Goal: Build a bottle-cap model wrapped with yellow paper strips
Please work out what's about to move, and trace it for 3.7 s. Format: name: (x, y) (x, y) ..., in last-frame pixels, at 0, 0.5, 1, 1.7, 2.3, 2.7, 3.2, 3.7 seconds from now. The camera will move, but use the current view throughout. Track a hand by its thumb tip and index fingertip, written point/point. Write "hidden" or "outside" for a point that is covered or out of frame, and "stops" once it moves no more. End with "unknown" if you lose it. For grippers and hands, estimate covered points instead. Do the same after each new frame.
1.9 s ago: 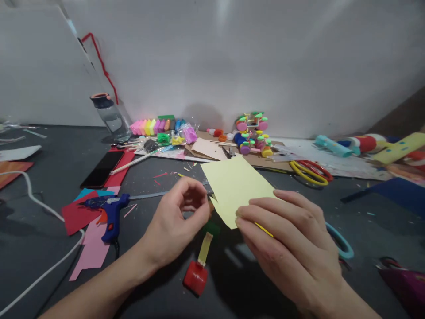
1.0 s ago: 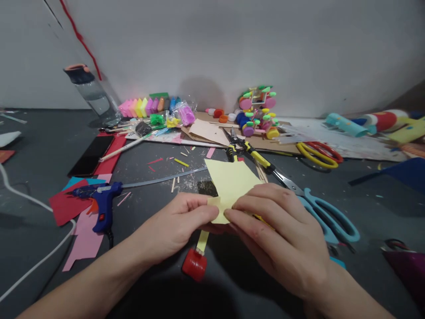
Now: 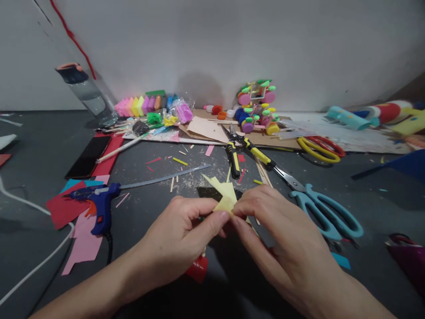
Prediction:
yellow paper sheet: (226, 195) (239, 205) (230, 207) (278, 133) (162, 190) (153, 183) (142, 175) (147, 168)
left hand: (229, 213)/(226, 239) (224, 200)/(233, 230) (225, 209)/(223, 224) outside (222, 199)/(231, 193) unknown
right hand: (235, 214)/(232, 225) (244, 203)/(249, 214) (243, 214)/(247, 225) (392, 182)/(401, 193) (244, 217)/(237, 227) (319, 210)/(330, 219) (325, 208)/(333, 216) (308, 200)/(312, 196)

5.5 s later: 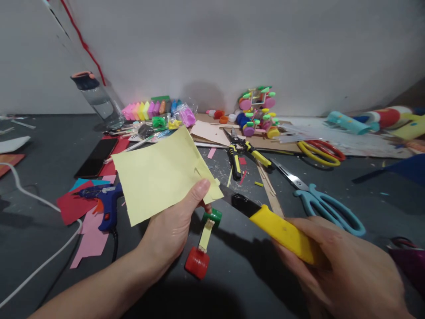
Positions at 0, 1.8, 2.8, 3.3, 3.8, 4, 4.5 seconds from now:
yellow paper sheet: (164, 175) (170, 179) (170, 189) (172, 189) (177, 192) (179, 194) (180, 188)
yellow utility knife: (278, 229) (273, 234) (273, 233) (275, 230) (275, 229) (279, 228) (283, 213)
left hand: (205, 184)/(195, 177) (207, 183)/(202, 174) (211, 190)/(209, 186) (213, 191)/(217, 192) (217, 195)/(215, 191) (218, 195)/(214, 192) (221, 198)/(215, 191)
right hand: (278, 236)/(280, 234) (284, 244)/(280, 240) (282, 239)/(277, 236) (282, 238)/(278, 233) (281, 235)/(278, 229) (287, 236)/(283, 229) (285, 222)/(287, 214)

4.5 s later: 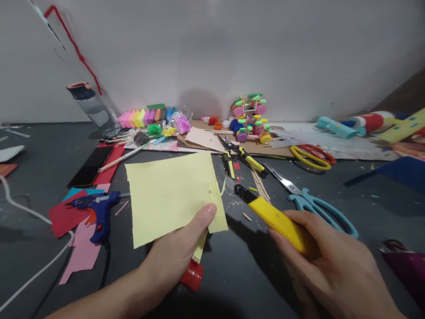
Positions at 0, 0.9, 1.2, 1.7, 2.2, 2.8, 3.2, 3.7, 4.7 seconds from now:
yellow paper sheet: (173, 197) (196, 198) (205, 198) (214, 184) (179, 161) stops
yellow paper strip: hidden hidden (220, 219) (230, 197) (235, 216) (227, 228) (216, 211) (204, 199) (195, 205)
yellow utility knife: (274, 219) (257, 206) stops
light blue scissors: (307, 201) (307, 201) (307, 201) (307, 201) (307, 201) (307, 201) (304, 201) (302, 201) (247, 232)
right hand: (276, 228)/(279, 220) (233, 221)/(220, 224) (232, 214)/(226, 225) (241, 191)/(237, 199) (243, 198)/(245, 203) (229, 225)/(228, 235) (264, 192)/(261, 195) (300, 194)/(305, 197) (247, 267)/(242, 215)

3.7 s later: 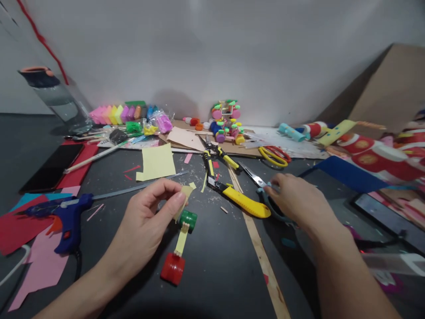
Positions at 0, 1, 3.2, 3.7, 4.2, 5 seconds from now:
yellow paper strip: (186, 193) (177, 199) (170, 201) (162, 183) (160, 169) (178, 178)
light blue scissors: (267, 191) (224, 220) (228, 214) (220, 213) (212, 215) (217, 215)
left hand: (187, 191)/(186, 200) (178, 195)/(177, 201) (173, 177)/(165, 183) (153, 165)/(149, 172) (152, 167)/(146, 173) (173, 183)/(169, 188)
right hand: (266, 186)/(269, 189) (223, 250)/(220, 206) (222, 229)/(220, 206) (218, 233)/(217, 204) (210, 235)/(209, 209) (210, 234)/(210, 209)

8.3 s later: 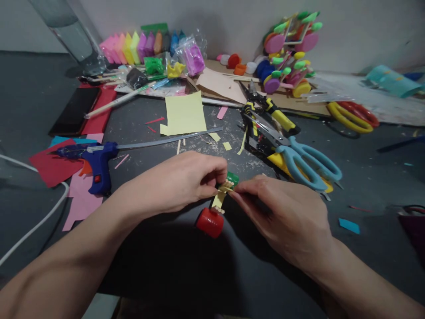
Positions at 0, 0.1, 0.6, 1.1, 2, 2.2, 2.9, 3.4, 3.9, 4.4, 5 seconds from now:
red and green bottle-cap model: (217, 204) (217, 204) (217, 203) (219, 204) (225, 203) (225, 204) (227, 204) stops
left hand: (217, 186)/(218, 191) (219, 186)/(218, 191) (222, 187)/(220, 190) (222, 185)/(220, 188) (226, 184)/(224, 190) (225, 186)/(220, 189) (226, 185)/(222, 188) (226, 185)/(225, 188) (230, 185)/(226, 188) (228, 185)/(226, 188) (224, 187)/(225, 187)
right hand: (235, 192)/(236, 198) (235, 192)/(236, 198) (234, 193)/(237, 197) (233, 190)/(239, 201) (235, 185)/(242, 189) (235, 184)/(238, 189) (238, 184)/(242, 191) (240, 187)/(244, 195) (242, 186)/(247, 197) (242, 186)/(245, 196) (240, 188)/(245, 194)

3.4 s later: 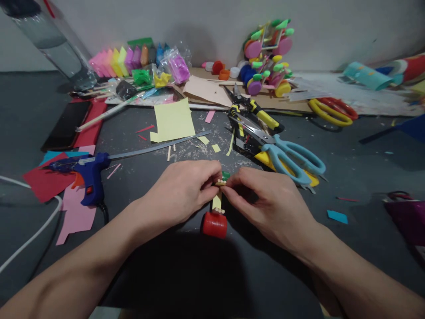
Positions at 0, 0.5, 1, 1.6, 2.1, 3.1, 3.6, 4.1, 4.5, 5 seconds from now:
right hand: (227, 187)/(232, 194) (228, 186)/(235, 196) (228, 186)/(233, 195) (227, 187)/(232, 193) (227, 187)/(229, 192) (227, 184)/(229, 188) (237, 175)/(238, 182) (225, 187)/(233, 189) (225, 186)/(232, 190) (225, 182)/(228, 187)

